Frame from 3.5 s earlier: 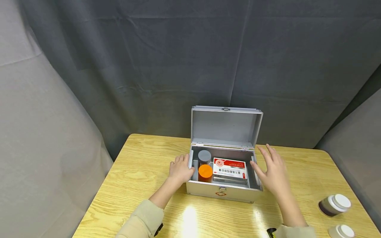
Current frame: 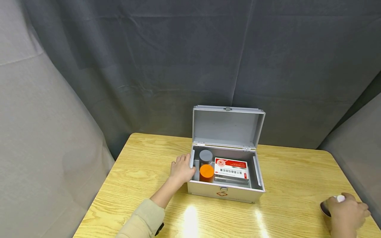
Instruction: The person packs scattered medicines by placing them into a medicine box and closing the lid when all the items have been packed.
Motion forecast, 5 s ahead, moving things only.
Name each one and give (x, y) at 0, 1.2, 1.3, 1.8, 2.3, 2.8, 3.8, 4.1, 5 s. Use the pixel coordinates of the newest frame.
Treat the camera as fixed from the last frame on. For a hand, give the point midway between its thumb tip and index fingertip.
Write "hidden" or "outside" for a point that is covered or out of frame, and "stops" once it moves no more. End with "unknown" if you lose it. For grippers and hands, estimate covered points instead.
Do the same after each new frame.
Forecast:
dark medicine bottle with white cap: (332, 205) (314, 182) (311, 180) (293, 167) (274, 159) (254, 159) (228, 171) (225, 173) (224, 175)
right hand: (340, 197) (322, 174) (319, 171) (300, 158) (281, 151) (259, 151) (231, 164) (228, 166) (226, 172)

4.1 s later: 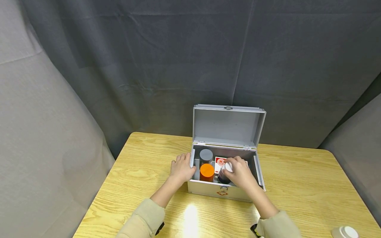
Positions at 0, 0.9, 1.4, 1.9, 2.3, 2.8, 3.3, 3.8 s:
dark medicine bottle with white cap: (226, 173) (225, 175) (224, 176) (223, 177) (223, 177) (223, 178) stops
right hand: (229, 165) (226, 171) (226, 174) (225, 175) (225, 177) (224, 177) (226, 166) (244, 158)

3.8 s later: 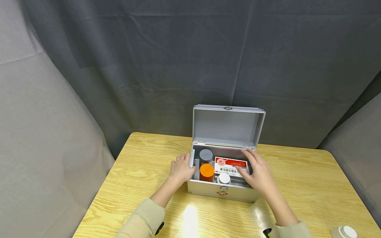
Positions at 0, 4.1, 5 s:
small white medicine bottle: (344, 233) (325, 217) (295, 179)
right hand: (243, 158) (330, 211) (299, 175)

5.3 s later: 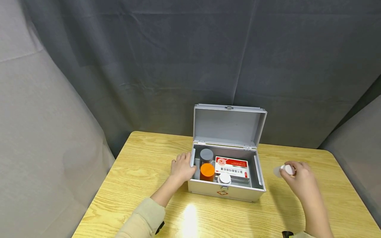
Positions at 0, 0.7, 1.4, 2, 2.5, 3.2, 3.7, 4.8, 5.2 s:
small white medicine bottle: (283, 171) (260, 166) (246, 172) (241, 177) (239, 178) (238, 179) stops
right hand: (287, 167) (265, 162) (248, 168) (243, 173) (241, 176) (240, 179) (241, 178) (239, 175) (246, 152)

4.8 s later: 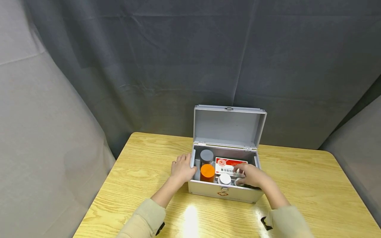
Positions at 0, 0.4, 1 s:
right hand: (239, 175) (246, 153) (269, 118)

